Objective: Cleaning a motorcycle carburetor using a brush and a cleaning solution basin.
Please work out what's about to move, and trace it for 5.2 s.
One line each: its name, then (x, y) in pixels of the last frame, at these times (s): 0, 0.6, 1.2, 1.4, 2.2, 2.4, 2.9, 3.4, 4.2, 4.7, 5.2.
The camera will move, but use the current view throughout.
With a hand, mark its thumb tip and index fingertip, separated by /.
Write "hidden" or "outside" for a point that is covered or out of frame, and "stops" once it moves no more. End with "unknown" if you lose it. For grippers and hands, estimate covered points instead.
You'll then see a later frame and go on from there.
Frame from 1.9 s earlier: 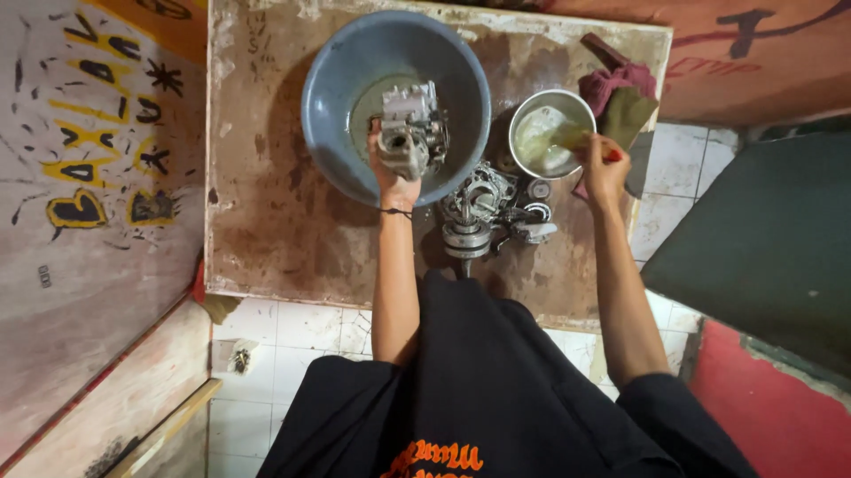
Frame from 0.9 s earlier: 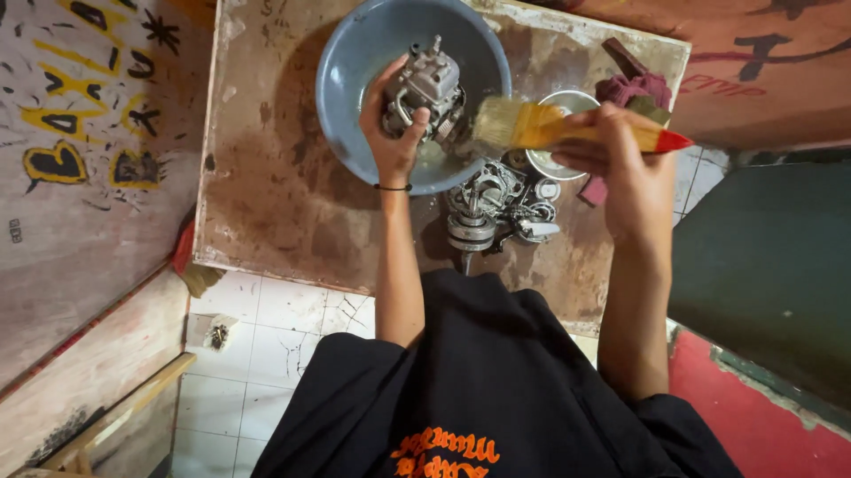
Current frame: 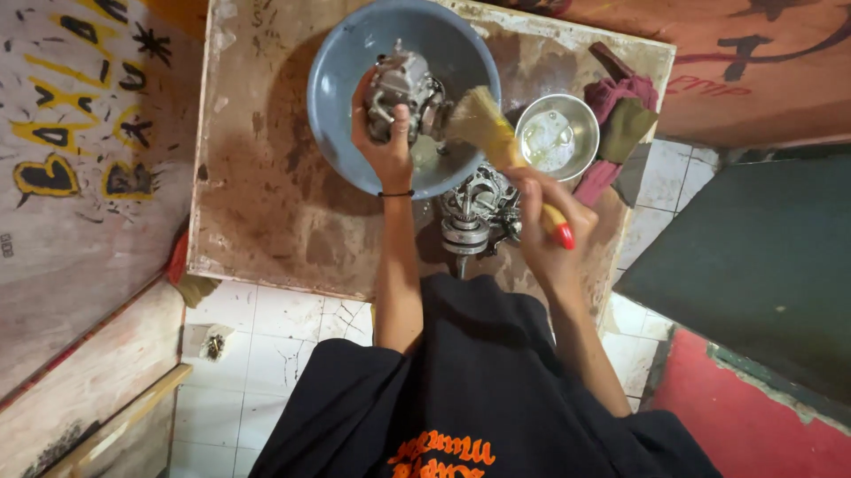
silver metal carburetor: (404, 93) (437, 114) (445, 127) (446, 130) (426, 118) (420, 126) (437, 102) (425, 102) (424, 105) (439, 104) (445, 114)
yellow paintbrush with red tip: (509, 159) (500, 131) (488, 132) (504, 119) (516, 144) (515, 144) (540, 147) (495, 159) (554, 167) (623, 174) (562, 197)
left hand: (402, 102)/(372, 70) (409, 107)/(407, 82) (412, 112)/(427, 90) (395, 110)/(426, 90) (382, 106)/(437, 86) (391, 108)/(444, 84) (414, 105)/(432, 91) (405, 112)/(432, 89) (405, 93)/(450, 71) (418, 101)/(468, 76) (430, 110)/(484, 99)
right hand: (525, 181)/(514, 170) (500, 141)/(493, 131) (504, 140)/(496, 134) (521, 131)/(507, 129) (531, 153)/(519, 151) (553, 152)/(531, 152) (580, 164)/(562, 157) (516, 181)/(504, 173) (583, 188)/(560, 184) (661, 189)/(639, 181) (604, 200)/(579, 201)

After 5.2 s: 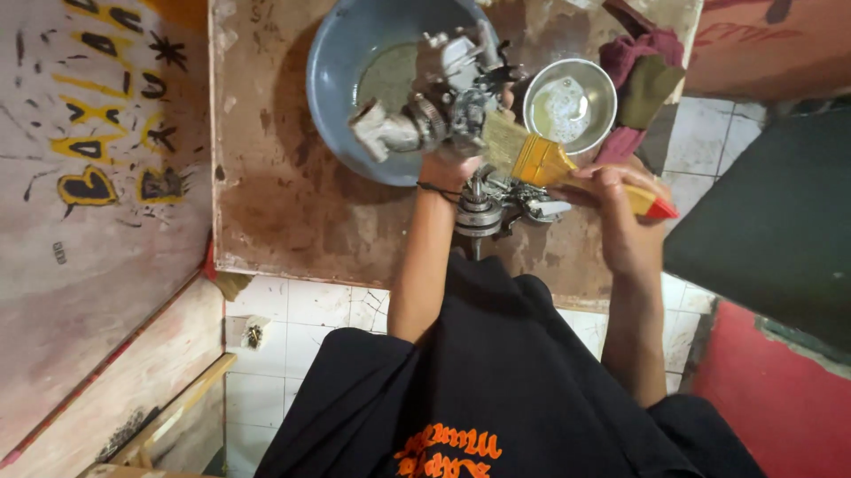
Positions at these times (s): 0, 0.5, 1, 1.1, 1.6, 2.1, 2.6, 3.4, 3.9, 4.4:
silver metal carburetor: (445, 96) (450, 94) (466, 73) (460, 74) (475, 76) (458, 79) (455, 83) (478, 100) (446, 77) (437, 73)
yellow paintbrush with red tip: (569, 173) (572, 178) (625, 132) (587, 117) (572, 126) (555, 129) (568, 137) (639, 124) (526, 157) (486, 185)
left hand: (430, 93)/(485, 76) (461, 97)/(493, 74) (425, 78)/(432, 54) (417, 85)/(425, 57) (415, 88)/(453, 60) (423, 91)/(461, 57) (418, 87)/(482, 46) (427, 91)/(468, 54) (416, 78)/(460, 45) (403, 82)/(439, 54)
right hand: (614, 173)/(589, 176) (607, 181)/(581, 185) (616, 104)/(600, 104) (574, 91)/(570, 90) (520, 100)/(542, 73) (509, 115)/(531, 87) (511, 121)/(520, 98) (792, 141)/(707, 126) (530, 181)/(536, 152) (495, 206)/(495, 172)

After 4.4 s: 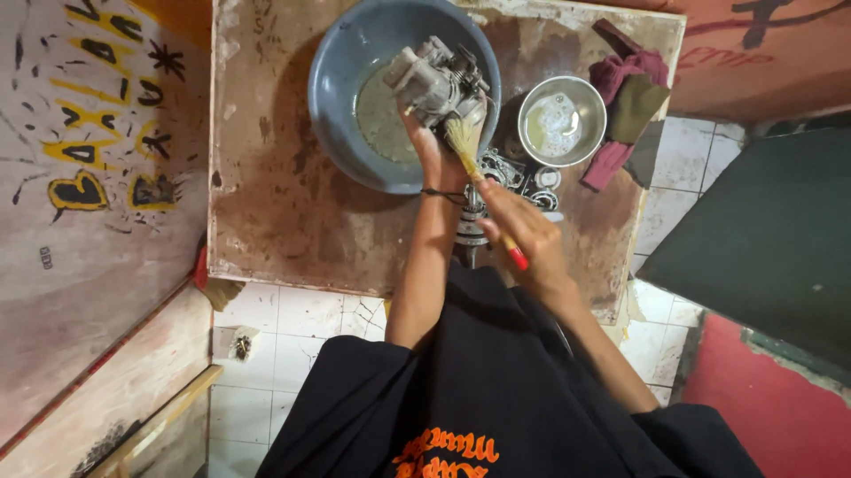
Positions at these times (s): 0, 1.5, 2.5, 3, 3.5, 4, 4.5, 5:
silver metal carburetor: (436, 82) (457, 122) (477, 112) (457, 126) (452, 113) (470, 103) (471, 92) (490, 122)
yellow paintbrush with red tip: (484, 190) (560, 186) (592, 106) (594, 80) (592, 126) (632, 123) (594, 137) (542, 91)
left hand: (403, 90)/(438, 64) (442, 92)/(480, 77) (441, 103)/(474, 92) (427, 97)/(466, 91) (404, 89)/(463, 61) (426, 102)/(483, 74) (442, 109)/(432, 72) (464, 121)/(469, 96)
right hand: (493, 211)/(493, 178) (581, 200)/(567, 178) (609, 134)/(601, 107) (606, 58)/(593, 58) (635, 119)/(614, 118) (679, 131)/(655, 124) (628, 108)/(596, 122) (493, 106)/(506, 94)

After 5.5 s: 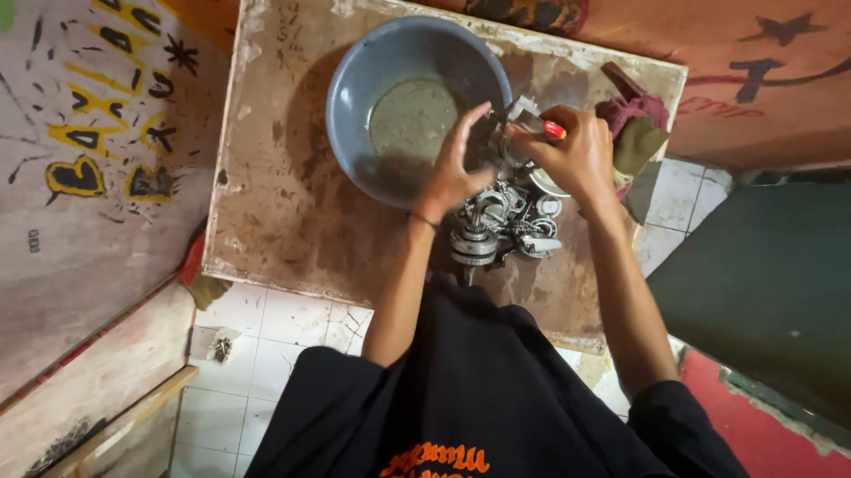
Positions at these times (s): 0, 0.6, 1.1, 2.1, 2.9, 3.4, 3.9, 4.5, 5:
silver metal carburetor: (513, 138) (489, 122) (467, 120) (434, 141) (431, 135) (428, 145) (433, 147) (434, 146) (443, 147)
yellow paintbrush with red tip: (553, 131) (634, 153) (545, 139) (537, 197) (556, 178) (583, 160) (584, 163) (523, 200) (529, 191)
left hand: (500, 161)/(491, 103) (496, 108)/(477, 91) (488, 110)/(475, 92) (399, 109)/(405, 91) (398, 111)/(404, 95) (387, 122)/(391, 100) (393, 119)/(395, 100) (401, 123)/(401, 103) (405, 123)/(412, 103)
right hand: (511, 136)/(540, 128) (640, 106)/(618, 128) (572, 161)/(545, 156) (565, 207)/(549, 218) (589, 204)/(567, 207) (585, 148)/(577, 153) (601, 171)/(585, 173) (558, 193)/(535, 206) (560, 183)/(539, 193)

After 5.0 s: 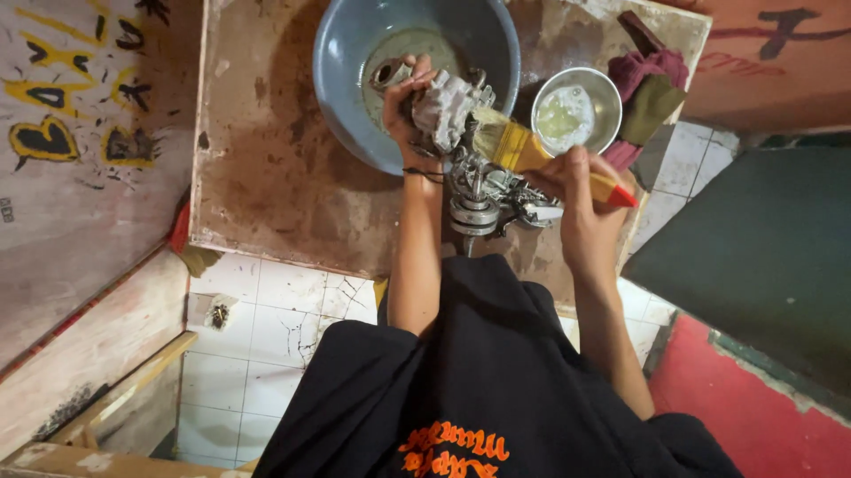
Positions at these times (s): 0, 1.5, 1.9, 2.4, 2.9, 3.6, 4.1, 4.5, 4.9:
silver metal carburetor: (447, 109) (426, 105) (419, 48) (409, 38) (417, 68) (401, 95) (430, 74) (447, 70) (443, 62)
yellow paintbrush with red tip: (545, 161) (530, 140) (536, 82) (521, 80) (471, 137) (461, 200) (511, 149) (483, 199) (482, 182)
left hand: (406, 82)/(414, 58) (389, 83)/(381, 57) (376, 15)/(371, 2) (369, 2)/outside (378, 48)/(375, 22) (347, 48)/(357, 4) (389, 51)/(405, 31) (396, 72)/(410, 61) (398, 75)/(422, 48)
right hand: (581, 152)/(555, 163) (561, 121)/(539, 136) (574, 66)/(548, 83) (571, 85)/(544, 95) (450, 169)/(480, 169) (455, 241)/(468, 219) (495, 175)/(506, 176) (468, 227)/(491, 222) (479, 206)/(494, 196)

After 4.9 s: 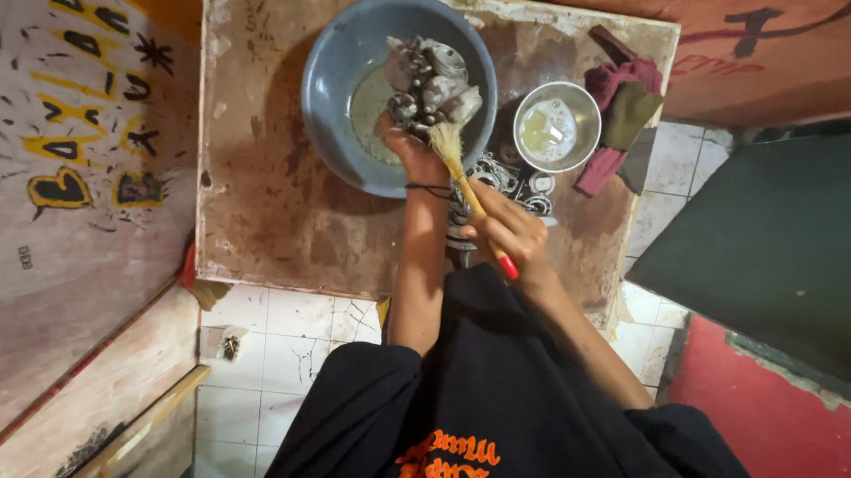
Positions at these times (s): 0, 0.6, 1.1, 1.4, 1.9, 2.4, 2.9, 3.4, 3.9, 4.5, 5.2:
silver metal carburetor: (431, 85) (421, 130) (424, 133) (444, 105) (439, 102) (437, 121) (436, 128) (432, 148) (437, 147) (460, 165) (471, 120)
yellow paintbrush with red tip: (471, 197) (543, 152) (526, 183) (536, 148) (567, 154) (542, 143) (582, 146) (586, 155) (579, 156) (618, 109) (528, 149)
left hand: (389, 100)/(410, 74) (405, 95)/(428, 72) (422, 79)/(434, 81) (417, 118)/(440, 126) (435, 108)/(453, 95) (438, 115)/(466, 76) (430, 105)/(446, 83) (430, 99)/(449, 94) (431, 102)/(451, 89) (448, 124)/(468, 115) (482, 111)/(474, 79)
right hand: (469, 220)/(483, 209) (584, 162)/(558, 173) (557, 193)/(542, 208) (579, 170)/(557, 178) (613, 178)/(586, 182) (594, 171)/(575, 177) (607, 160)/(584, 170) (636, 166)/(613, 171) (625, 156)/(598, 170) (636, 85)/(617, 99) (529, 169)/(540, 173)

